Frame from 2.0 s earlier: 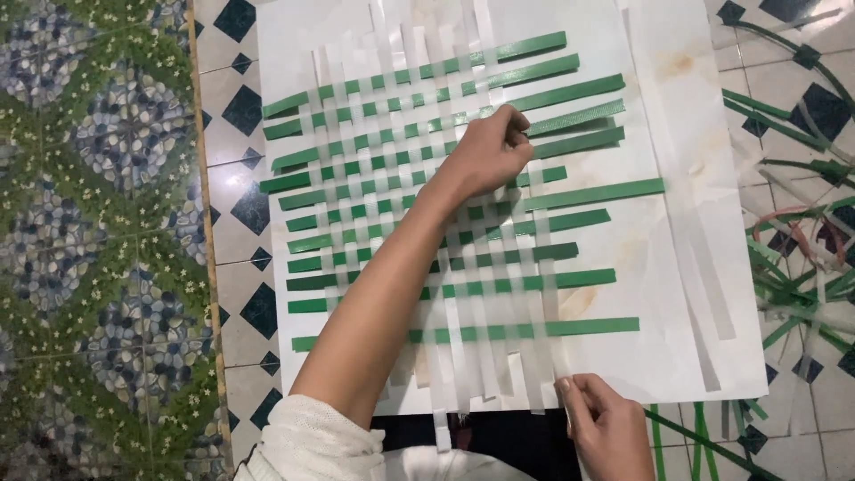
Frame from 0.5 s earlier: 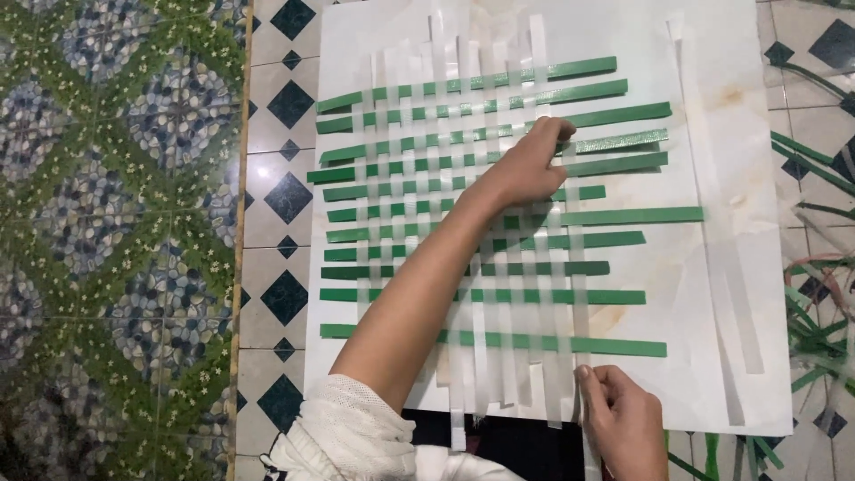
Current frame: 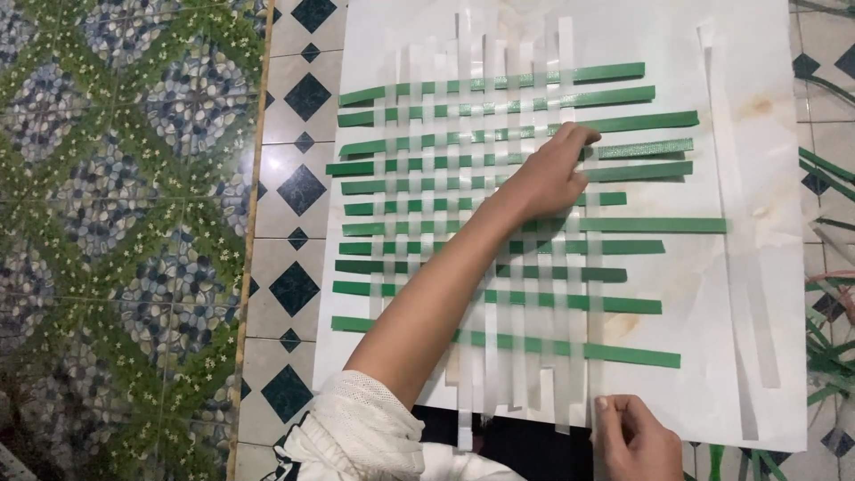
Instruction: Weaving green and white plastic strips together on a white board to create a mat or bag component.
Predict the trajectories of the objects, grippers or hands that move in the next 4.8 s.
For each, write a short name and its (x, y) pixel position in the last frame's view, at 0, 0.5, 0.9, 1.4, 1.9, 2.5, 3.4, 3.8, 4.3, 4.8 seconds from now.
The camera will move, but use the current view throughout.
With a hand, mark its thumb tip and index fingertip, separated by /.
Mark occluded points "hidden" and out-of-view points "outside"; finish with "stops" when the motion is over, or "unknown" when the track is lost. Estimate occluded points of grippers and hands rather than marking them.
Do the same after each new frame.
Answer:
translucent white plastic strip: (594, 310) (594, 309) (593, 304) (595, 301) (603, 298) (603, 288) (602, 279) stops
left hand: (580, 174)/(599, 142) (584, 182)/(601, 155) (592, 189)/(599, 155) (589, 181)/(597, 139) (584, 155)/(584, 100) (559, 138)/(599, 91) (571, 120)/(594, 98) (568, 122)/(594, 95) (573, 129)/(598, 88) (573, 134)/(598, 87)
right hand: (604, 401)/(599, 427) (603, 395)/(598, 410) (600, 391)/(597, 401) (601, 382)/(599, 394) (603, 392)/(603, 397) (611, 384)/(609, 388) (608, 379)/(611, 396) (606, 376)/(610, 392) (603, 378)/(612, 390) (616, 395)/(609, 398)

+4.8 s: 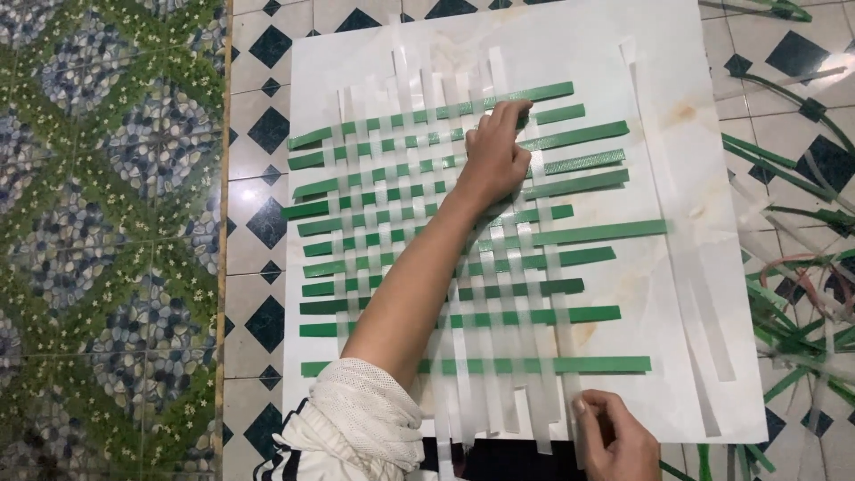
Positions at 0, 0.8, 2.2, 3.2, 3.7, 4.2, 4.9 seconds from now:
translucent white plastic strip: (556, 287) (558, 290) (558, 283) (551, 271) (548, 269) (547, 269) (537, 275)
left hand: (514, 153)/(531, 108) (522, 153)/(534, 138) (527, 153)/(538, 120) (534, 146)/(528, 126) (535, 144)/(527, 133) (540, 140)/(529, 137) (519, 168)/(508, 124)
right hand: (580, 404)/(576, 407) (581, 408)/(580, 411) (580, 403)/(585, 391) (579, 392)/(581, 382) (565, 396)/(575, 381) (568, 389)/(571, 381) (573, 396)/(562, 382)

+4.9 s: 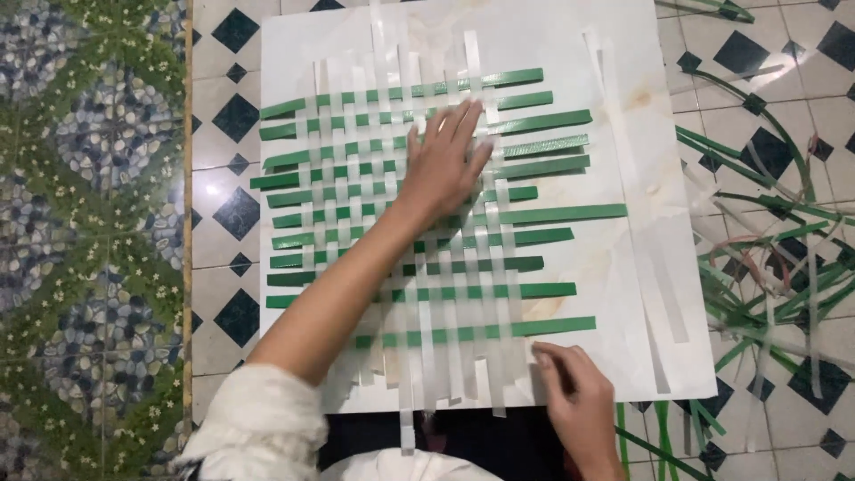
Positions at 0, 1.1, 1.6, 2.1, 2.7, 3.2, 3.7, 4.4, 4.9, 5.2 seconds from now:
translucent white plastic strip: (629, 224) (629, 224) (629, 224) (629, 224) (629, 224) (629, 224) (628, 226) (549, 236) (530, 230) (532, 222)
left hand: (491, 145)/(480, 103) (478, 249)/(470, 189) (476, 242)/(466, 190) (474, 245)/(463, 192) (471, 259)/(462, 194) (485, 260)/(477, 199) (408, 393)/(413, 344) (405, 418)/(398, 364) (397, 424)/(384, 365) (410, 430)/(396, 365)
right hand: (543, 360)/(534, 348) (461, 131)/(487, 87) (415, 114)/(445, 68) (385, 130)/(413, 88) (403, 184)/(417, 140) (639, 384)/(616, 380) (654, 342)/(660, 336) (576, 364)/(571, 344) (540, 350)/(538, 354) (529, 342)/(536, 340)

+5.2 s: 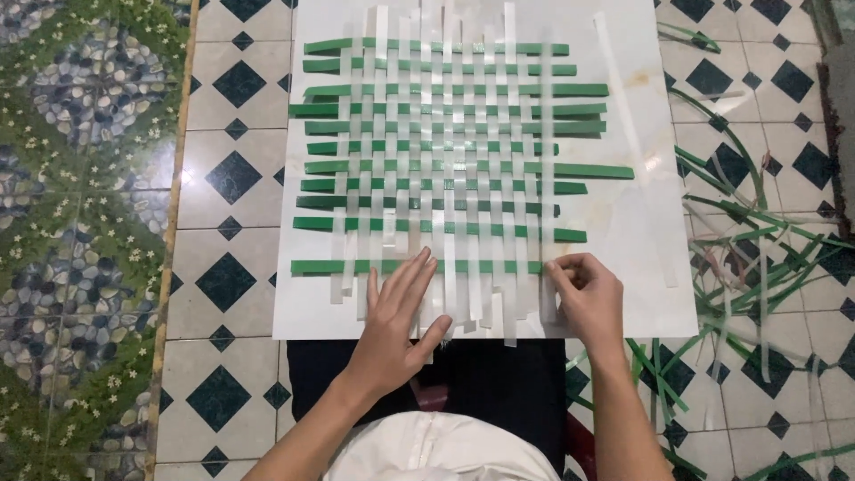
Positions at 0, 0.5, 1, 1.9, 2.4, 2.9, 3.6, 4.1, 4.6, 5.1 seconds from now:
translucent white plastic strip: (546, 174) (545, 174) (450, 271) (618, 322) (606, 337) (592, 343) (576, 335) (574, 336) (569, 333) (567, 327)
left hand: (451, 320)/(440, 261) (451, 316)/(442, 259) (414, 283)/(434, 240) (504, 278)/(507, 269) (492, 280)/(493, 269) (507, 266)/(509, 256) (537, 235)/(560, 198) (539, 232)/(554, 214) (541, 228)/(553, 210) (538, 225)/(552, 199)
right hand: (550, 265)/(554, 268) (553, 263)/(553, 265) (577, 393)/(573, 402) (633, 361)/(634, 324) (624, 364)/(619, 330) (593, 346)/(592, 319) (582, 335)/(580, 310) (585, 334)/(581, 311) (579, 334)/(578, 308) (578, 330)/(581, 303)

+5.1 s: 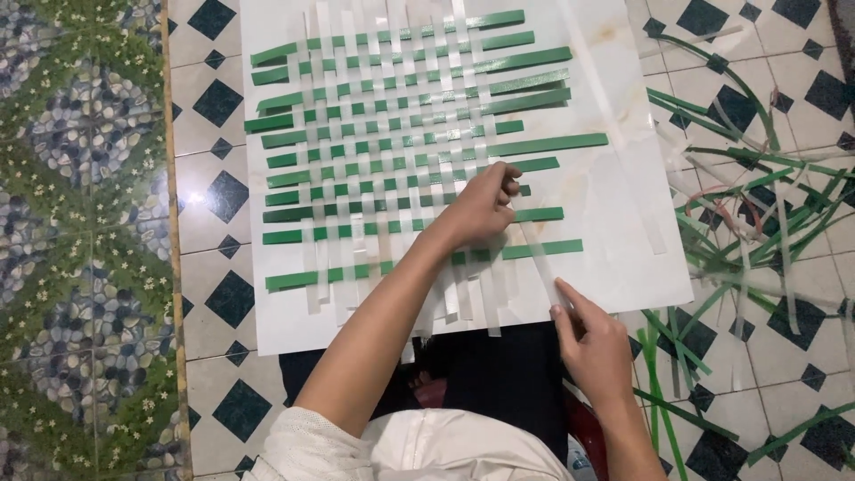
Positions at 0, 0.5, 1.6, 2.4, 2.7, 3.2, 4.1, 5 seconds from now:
translucent white plastic strip: (558, 305) (562, 300) (545, 285) (538, 282) (536, 281) (536, 281) stops
left hand: (505, 208)/(519, 178) (501, 212)/(511, 164) (505, 162)/(515, 142) (505, 168)/(512, 143) (504, 164)/(510, 144) (501, 164)/(509, 143) (508, 176)/(521, 146) (513, 187)/(520, 146)
right hand: (556, 311)/(557, 283) (566, 299)/(562, 275) (539, 282)/(536, 246) (530, 279)/(526, 245) (530, 279)/(525, 244) (529, 274)/(522, 237) (527, 268)/(540, 245) (530, 283)/(535, 254)

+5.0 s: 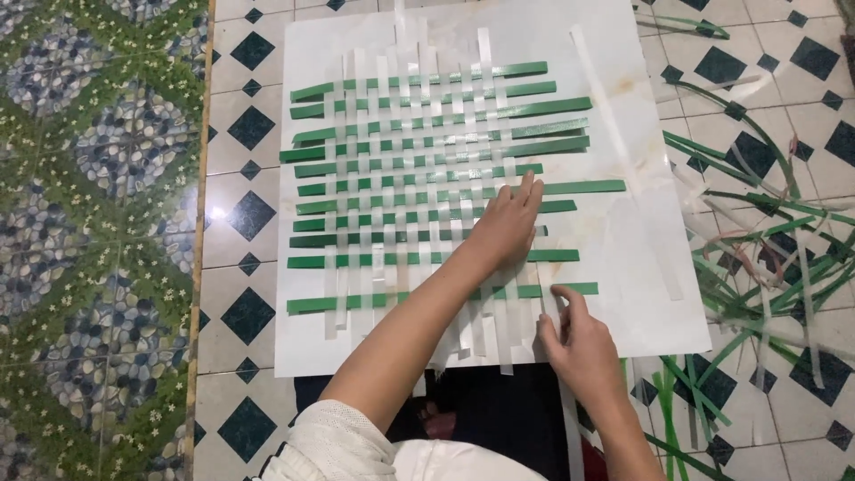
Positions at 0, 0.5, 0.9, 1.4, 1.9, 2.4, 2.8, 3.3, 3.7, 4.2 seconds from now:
translucent white plastic strip: (550, 313) (551, 307) (550, 293) (549, 291) (553, 286) (555, 290) (555, 295) (554, 293) (551, 292) (546, 283)
left hand: (530, 225)/(539, 186) (516, 178)/(530, 142) (504, 175)/(529, 159) (509, 173)/(525, 171) (522, 181)/(530, 166) (516, 182)/(526, 167) (528, 180)/(527, 165) (540, 179)/(529, 164) (543, 190)/(532, 161) (550, 170)/(530, 165)
right hand: (544, 321)/(550, 292) (544, 321)/(549, 281) (547, 317)/(550, 278) (549, 317)/(548, 273) (531, 213)/(532, 185) (532, 214)/(544, 194) (533, 236)/(543, 215) (563, 381)/(588, 378) (562, 387)/(571, 367) (557, 384)/(568, 359)

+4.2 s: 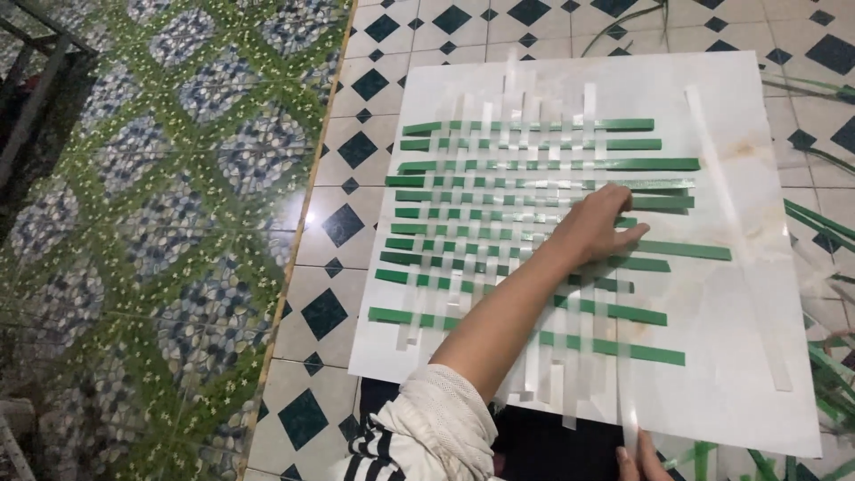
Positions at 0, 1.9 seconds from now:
left hand: (646, 227)/(624, 219) (618, 238)/(623, 185)

